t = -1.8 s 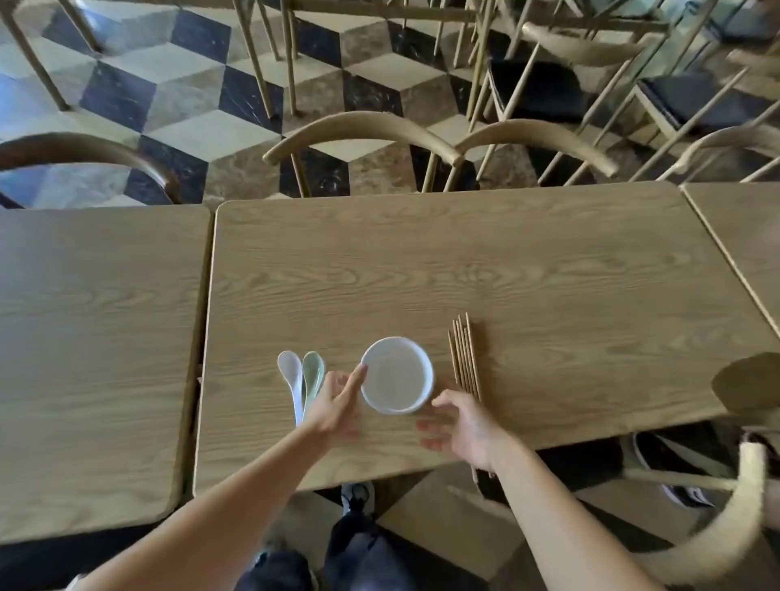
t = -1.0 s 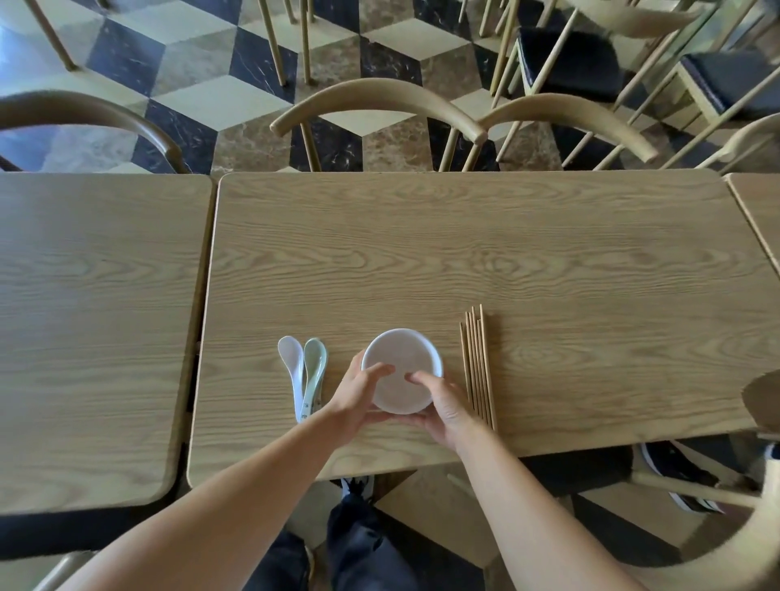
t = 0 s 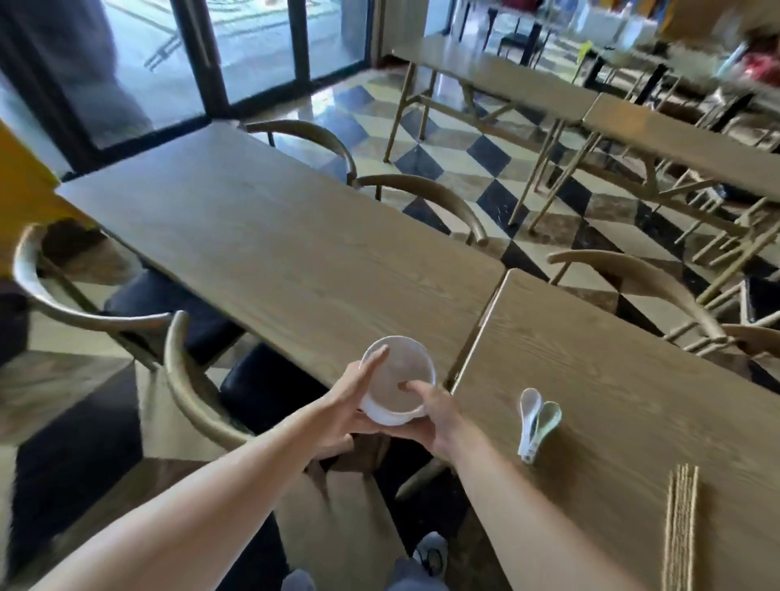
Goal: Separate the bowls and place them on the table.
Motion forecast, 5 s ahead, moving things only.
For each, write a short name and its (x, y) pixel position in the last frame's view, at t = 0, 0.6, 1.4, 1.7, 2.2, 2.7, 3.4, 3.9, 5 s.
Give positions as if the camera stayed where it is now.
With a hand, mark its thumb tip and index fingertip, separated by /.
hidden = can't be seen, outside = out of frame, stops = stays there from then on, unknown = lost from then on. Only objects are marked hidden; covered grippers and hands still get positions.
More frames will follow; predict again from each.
white bowl: (397, 379) (351, 341) (289, 243) (271, 220) (270, 220) (267, 212) (310, 258) (315, 313) (309, 320)
left hand: (391, 349)/(392, 363) (318, 308)/(338, 339) (272, 209)/(285, 243) (254, 193)/(266, 218) (250, 195)/(258, 212) (246, 199)/(259, 200) (290, 239)/(301, 242) (299, 289)/(310, 294) (284, 287)/(284, 291)
right hand: (395, 386)/(397, 379) (348, 344)/(354, 342) (288, 244)/(297, 245) (267, 218)/(278, 220) (281, 216)/(288, 221) (289, 210)/(287, 212) (322, 263)/(328, 257) (329, 321)/(340, 315) (333, 317)/(334, 319)

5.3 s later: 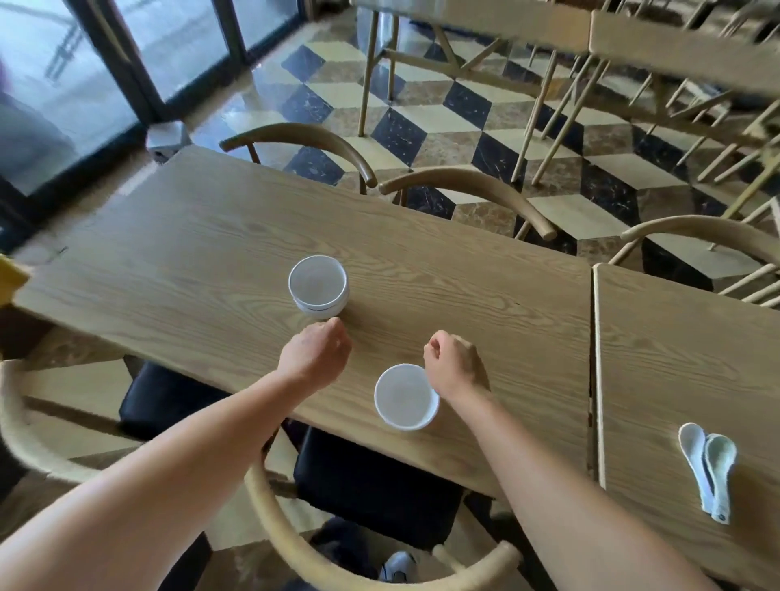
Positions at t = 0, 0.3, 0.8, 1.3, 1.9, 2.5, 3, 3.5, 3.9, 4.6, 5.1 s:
white bowl: (318, 283) (318, 283) (318, 281) (317, 277) (417, 250) (443, 245) (452, 236) stops
left hand: (344, 332)/(336, 340) (314, 289)/(303, 289) (313, 310)/(299, 261) (312, 313)/(304, 261) (413, 274)/(413, 234) (423, 234)/(433, 226) (436, 222)/(443, 221) (434, 224)/(444, 217) (436, 221)/(438, 217) (400, 273)/(404, 282) (323, 371)/(321, 381)
right hand: (432, 344)/(432, 354) (371, 301)/(375, 302) (327, 310)/(345, 261) (326, 304)/(338, 253) (437, 249)/(433, 236) (459, 243)/(459, 238) (470, 235)/(467, 234) (471, 235)/(471, 235) (471, 234)/(468, 239) (451, 295)/(447, 302) (404, 396)/(392, 408)

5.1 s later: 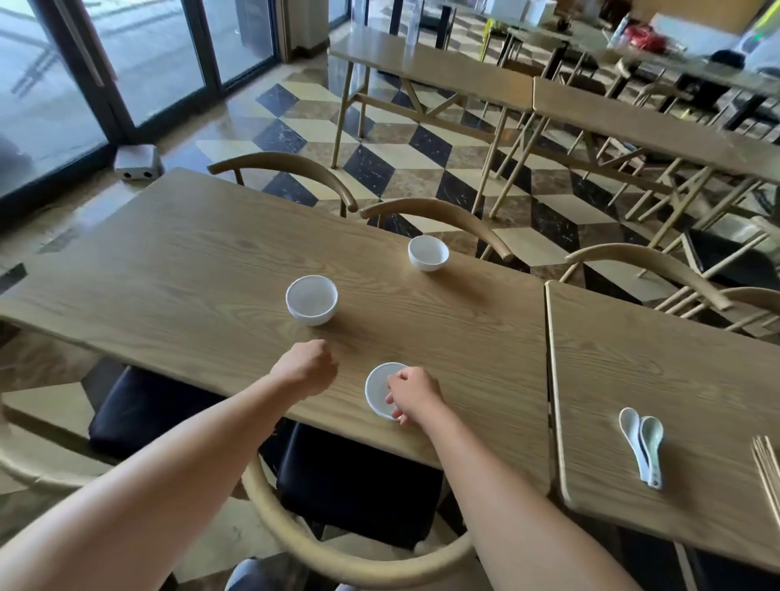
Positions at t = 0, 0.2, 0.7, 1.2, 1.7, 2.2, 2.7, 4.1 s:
white bowl: (312, 299) (312, 299) (312, 299) (312, 299) (314, 300) (316, 297) (231, 287) (150, 299)
left hand: (327, 362)/(324, 372) (296, 367)/(293, 378) (245, 345)/(243, 355) (242, 323)/(244, 336) (296, 290)/(288, 291) (303, 288)/(304, 286) (216, 281)/(229, 276) (142, 291)/(152, 279)
right hand: (397, 383)/(387, 393) (370, 385)/(361, 393) (295, 384)/(282, 392) (304, 339)/(298, 344) (328, 298)/(337, 304) (327, 300)/(342, 301) (242, 286)/(255, 284) (181, 306)/(190, 303)

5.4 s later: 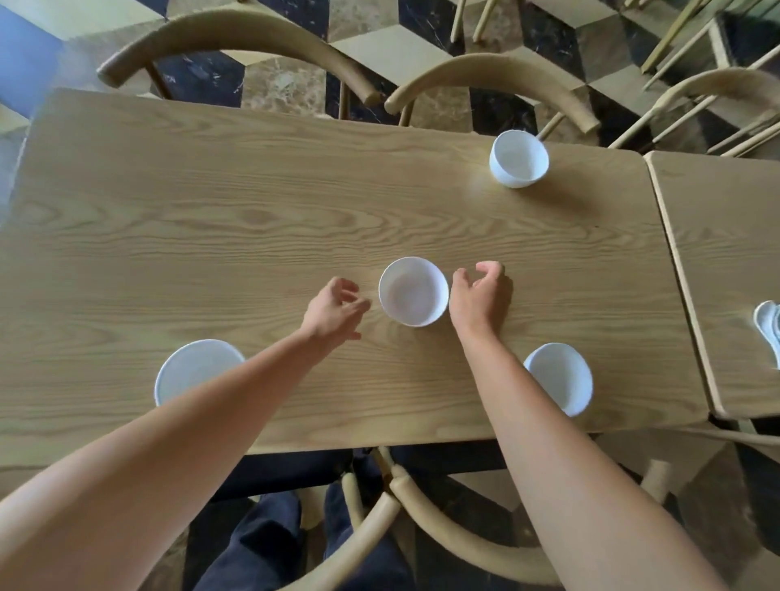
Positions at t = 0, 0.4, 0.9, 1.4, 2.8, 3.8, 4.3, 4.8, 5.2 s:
white bowl: (413, 291) (415, 290) (336, 235) (238, 137) (223, 126) stops
left hand: (367, 302)/(359, 291) (395, 290)/(396, 270) (306, 228)/(322, 208) (194, 125)/(208, 116) (176, 225)/(194, 234) outside (626, 588)/(608, 555) (719, 497)/(697, 471) outside
right hand: (463, 273)/(475, 271) (447, 286)/(440, 274) (370, 239)/(364, 219) (269, 139)/(266, 128) (281, 257)/(269, 263) outside outside (769, 499)/(762, 506) outside

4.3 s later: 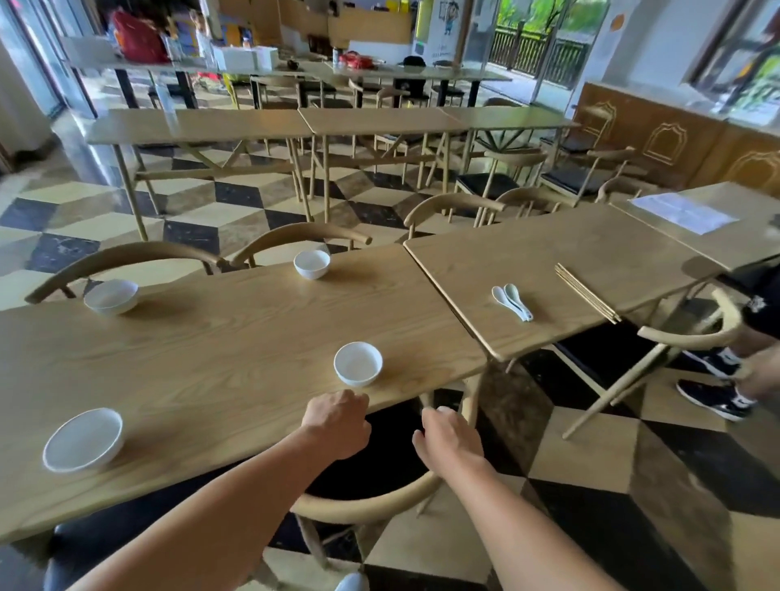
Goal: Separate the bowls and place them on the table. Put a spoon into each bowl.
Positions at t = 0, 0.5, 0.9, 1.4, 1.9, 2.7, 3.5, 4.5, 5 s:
pale green ceramic spoon: (516, 299) (516, 299) (516, 299) (516, 299) (516, 299) (515, 299) (494, 300) (401, 351) (373, 348)
pale green ceramic spoon: hidden hidden hidden hidden hidden hidden hidden (401, 360) (355, 370)
stacked white ceramic spoons: (503, 300) (503, 300) (503, 300) (503, 300) (503, 300) (505, 297) (490, 302) (387, 370) (346, 381)
left hand: (360, 415)/(356, 409) (422, 361)/(416, 358) (480, 357)/(469, 355) (500, 315)/(491, 316) (521, 300)/(513, 305) (517, 304)/(521, 311) (505, 308)/(505, 308) (411, 372)/(413, 375) (369, 382)/(370, 378)
right hand: (418, 424)/(426, 431) (465, 358)/(468, 366) (521, 339)/(519, 346) (528, 310)/(528, 312) (537, 296)/(539, 297) (521, 308)/(520, 312) (505, 312)/(508, 313) (417, 363)/(416, 375) (396, 346)/(398, 347)

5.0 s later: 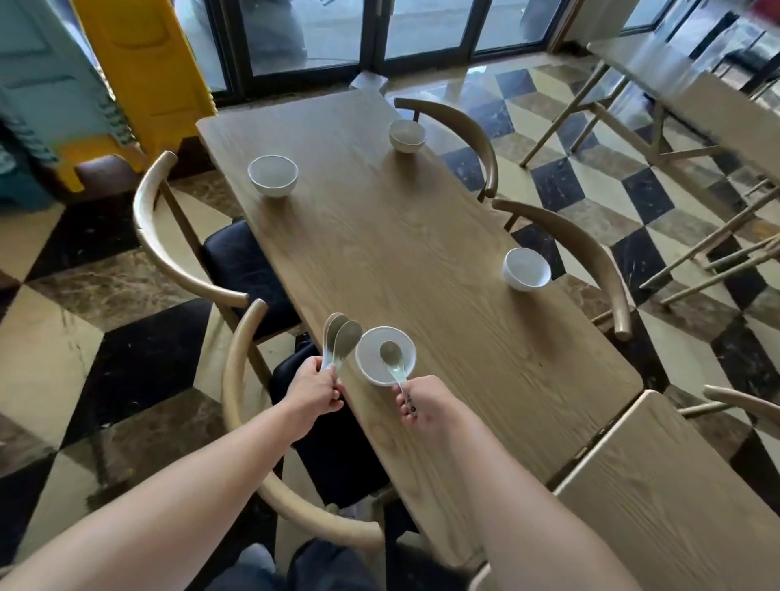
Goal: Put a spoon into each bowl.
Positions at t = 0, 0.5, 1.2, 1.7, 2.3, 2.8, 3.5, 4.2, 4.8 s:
pale green ceramic spoon: (345, 342) (343, 341) (335, 345) (364, 338) (445, 354) (507, 333) (539, 266) (531, 270) (533, 272)
stacked white ceramic spoons: (331, 336) (330, 337) (324, 341) (354, 330) (426, 338) (442, 303) (501, 279) (492, 294) (500, 302)
left hand: (332, 363)/(343, 365) (331, 360)/(342, 364) (325, 364)/(335, 368) (353, 360)/(363, 367) (422, 371)/(430, 384) (444, 332)/(448, 337) (515, 298)/(519, 299) (506, 311)/(512, 313) (515, 322)/(519, 325)
right hand: (405, 394)/(397, 394) (401, 381)/(403, 391) (396, 379)/(398, 391) (457, 370)/(455, 380) (436, 374)/(436, 374) (514, 372)/(506, 363) (547, 279)/(544, 286) (536, 282)/(537, 292) (586, 281)/(585, 287)

